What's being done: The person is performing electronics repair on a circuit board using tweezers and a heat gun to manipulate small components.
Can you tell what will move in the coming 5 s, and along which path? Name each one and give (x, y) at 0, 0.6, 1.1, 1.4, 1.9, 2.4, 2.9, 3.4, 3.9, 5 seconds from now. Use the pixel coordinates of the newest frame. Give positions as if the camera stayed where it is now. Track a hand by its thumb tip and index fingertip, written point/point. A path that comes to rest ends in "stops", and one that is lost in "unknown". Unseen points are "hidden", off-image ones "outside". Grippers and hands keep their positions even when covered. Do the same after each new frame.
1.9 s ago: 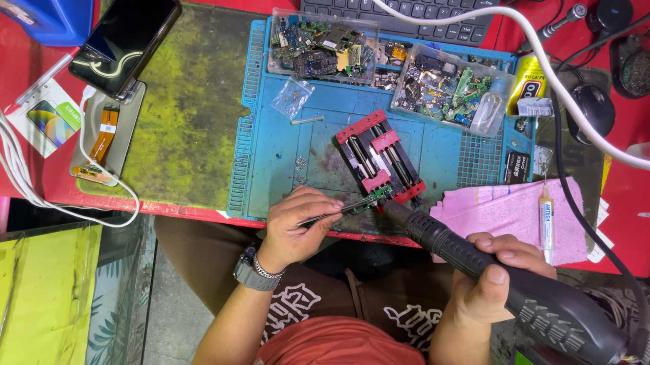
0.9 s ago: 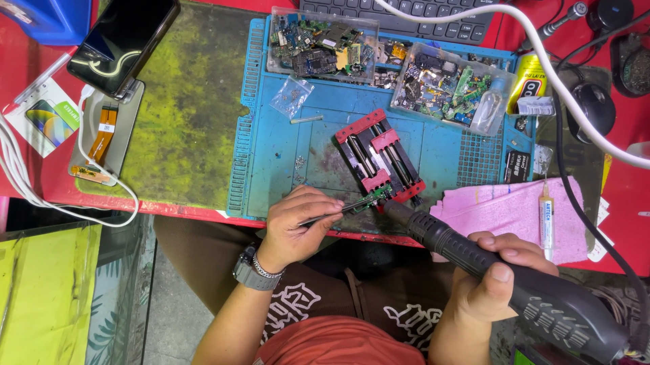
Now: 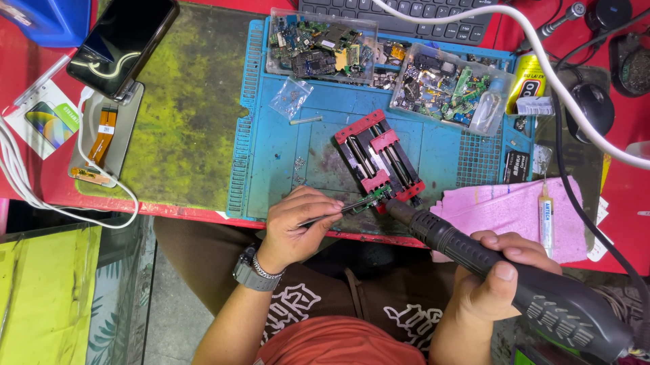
metal tweezers: (335, 212) (282, 211) (267, 189) (269, 187) (267, 189) (337, 210) stops
left hand: (340, 215)/(340, 211) (291, 214)/(285, 208) (268, 192)/(265, 187) (268, 192)/(265, 187) (266, 192)/(262, 188) (338, 213)/(336, 208) stops
right hand: (501, 265)/(516, 257) (513, 269)/(525, 259) (512, 269)/(525, 260) (510, 268)/(524, 259) (511, 269)/(524, 259) (515, 266)/(525, 258) (503, 264)/(516, 255) (504, 260)/(514, 251) (503, 258)/(514, 248) (508, 259)/(520, 249)

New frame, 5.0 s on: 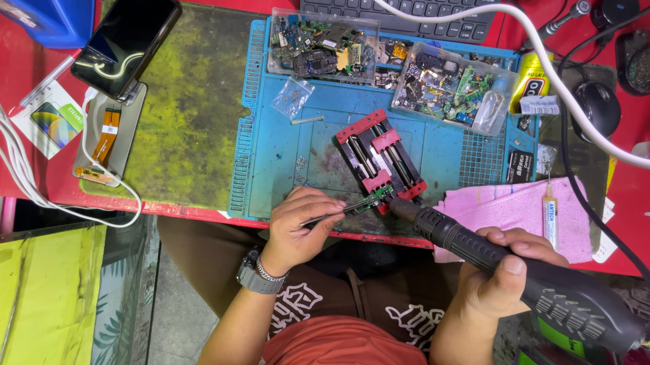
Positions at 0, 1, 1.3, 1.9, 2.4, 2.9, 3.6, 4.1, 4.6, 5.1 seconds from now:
metal tweezers: (339, 211) (263, 199) (261, 190) (265, 189) (266, 189) (265, 189) (321, 213) (341, 210) stops
black heat gun: (510, 269) (531, 275) (524, 274) (524, 274) (524, 273) (522, 273) (528, 274) (523, 258) (524, 250) (522, 250)
left hand: (342, 215)/(341, 210) (276, 199)/(269, 193) (263, 192)/(260, 188) (268, 193)/(264, 188) (267, 191)/(265, 187) (267, 190)/(263, 186) (329, 215)/(326, 210) (343, 214)/(342, 208) stops
right hand: (510, 260)/(523, 250) (548, 267)/(550, 251) (538, 266)/(536, 250) (537, 266)/(538, 252) (536, 266)/(539, 253) (536, 264)/(538, 251) (531, 266)/(539, 254) (522, 246)/(533, 238) (523, 234)/(530, 228) (521, 235)/(530, 228)

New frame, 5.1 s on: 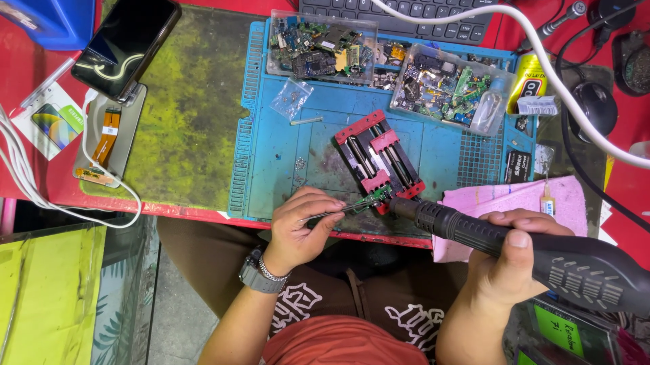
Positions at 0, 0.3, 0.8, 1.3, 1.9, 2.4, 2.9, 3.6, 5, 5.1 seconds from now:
metal tweezers: (339, 209) (340, 209) (341, 209) (340, 209) (341, 209) (341, 209) (341, 209) (272, 199) (263, 191) (261, 192)
black heat gun: (518, 249) (520, 248) (518, 250) (517, 251) (518, 251) (518, 252) (519, 252) (547, 264) (537, 262) (540, 263)
left hand: (341, 214)/(339, 208) (342, 214)/(341, 208) (343, 213)/(341, 209) (343, 213)/(341, 209) (343, 214)/(341, 210) (344, 214)/(342, 210) (343, 213)/(341, 209) (277, 201)/(272, 196) (263, 195)/(259, 189) (261, 194)/(257, 190)
right hand: (517, 235)/(526, 228) (519, 233)/(528, 228) (516, 234)/(526, 228) (515, 234)/(525, 228) (515, 235)/(527, 230) (516, 236)/(526, 229) (516, 237)/(528, 229) (580, 262)/(573, 246) (562, 258)/(562, 242) (564, 258)/(565, 243)

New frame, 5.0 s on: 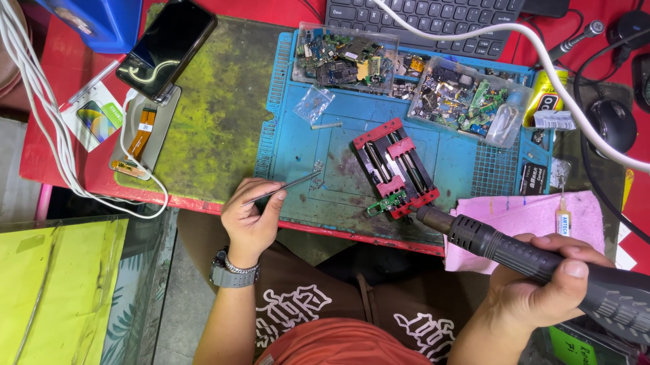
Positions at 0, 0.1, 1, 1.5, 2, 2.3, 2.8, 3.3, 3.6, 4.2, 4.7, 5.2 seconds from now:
metal tweezers: (283, 188) (281, 188) (360, 205) (359, 205) (362, 207) (363, 207) (347, 198) (357, 205) (357, 204) (351, 201) (361, 206) (367, 206)
black heat gun: (550, 270) (553, 271) (542, 264) (535, 260) (533, 259) (531, 260) (506, 273) (510, 261) (515, 247) (452, 172) (524, 164) (542, 179)
left hand: (283, 192)/(280, 186) (281, 191)/(278, 187) (358, 209)/(358, 203) (357, 208)/(356, 202) (363, 211)/(362, 205) (364, 209)/(363, 203) (350, 200)/(347, 197) (357, 207)/(356, 202) (357, 207)/(355, 201) (351, 203)/(349, 199) (363, 209)/(361, 203) (371, 209)/(371, 204)
right hand: (576, 266)/(576, 252) (578, 267)/(579, 253) (548, 254)/(554, 246) (539, 249)/(548, 242) (536, 247)/(546, 242) (533, 247)/(545, 241) (495, 256)/(514, 248) (501, 241)/(522, 239) (501, 223)/(523, 220) (383, 159)/(424, 170) (480, 140)/(499, 147) (536, 151)/(549, 152)

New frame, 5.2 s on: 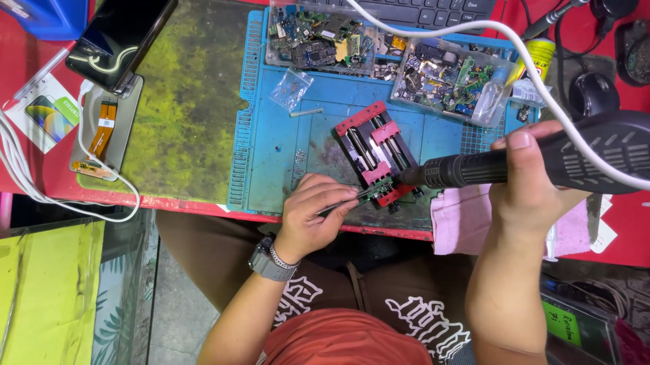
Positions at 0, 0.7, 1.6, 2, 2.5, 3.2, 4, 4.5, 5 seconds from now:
black heat gun: (528, 162) (530, 172) (528, 173) (527, 174) (526, 176) (526, 177) (518, 197) (519, 194) (522, 193)
right hand: (522, 133)/(535, 134) (523, 147)/(533, 148) (521, 151)/(531, 150) (521, 152)/(530, 151) (519, 153)/(527, 152) (521, 155)/(531, 154) (502, 177)/(515, 173) (505, 174)/(518, 169) (509, 173)/(520, 167)

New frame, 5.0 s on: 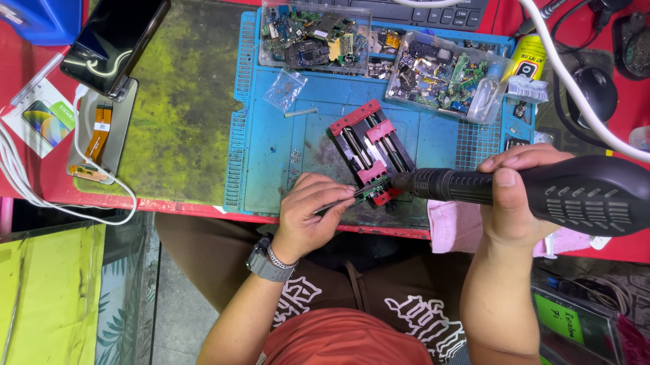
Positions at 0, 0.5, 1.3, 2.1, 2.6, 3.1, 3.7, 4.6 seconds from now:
metal tweezers: (349, 197) (350, 197) (349, 197) (349, 197) (347, 199) (304, 223) (243, 185) (245, 186)
black heat gun: (517, 191) (518, 190) (521, 190) (529, 195) (557, 218) (552, 235) (536, 226) (532, 226)
left hand: (353, 200)/(352, 195) (352, 200)/(351, 196) (352, 200)/(351, 196) (352, 200)/(351, 196) (351, 202)/(349, 198) (302, 231)/(299, 226) (244, 189)/(241, 185) (249, 190)/(245, 186)
right hand: (504, 171)/(515, 165) (506, 169)/(518, 165) (510, 171)/(521, 166) (527, 174)/(540, 170) (602, 212)/(578, 200) (600, 234)/(573, 220) (587, 227)/(570, 215) (574, 222)/(563, 212)

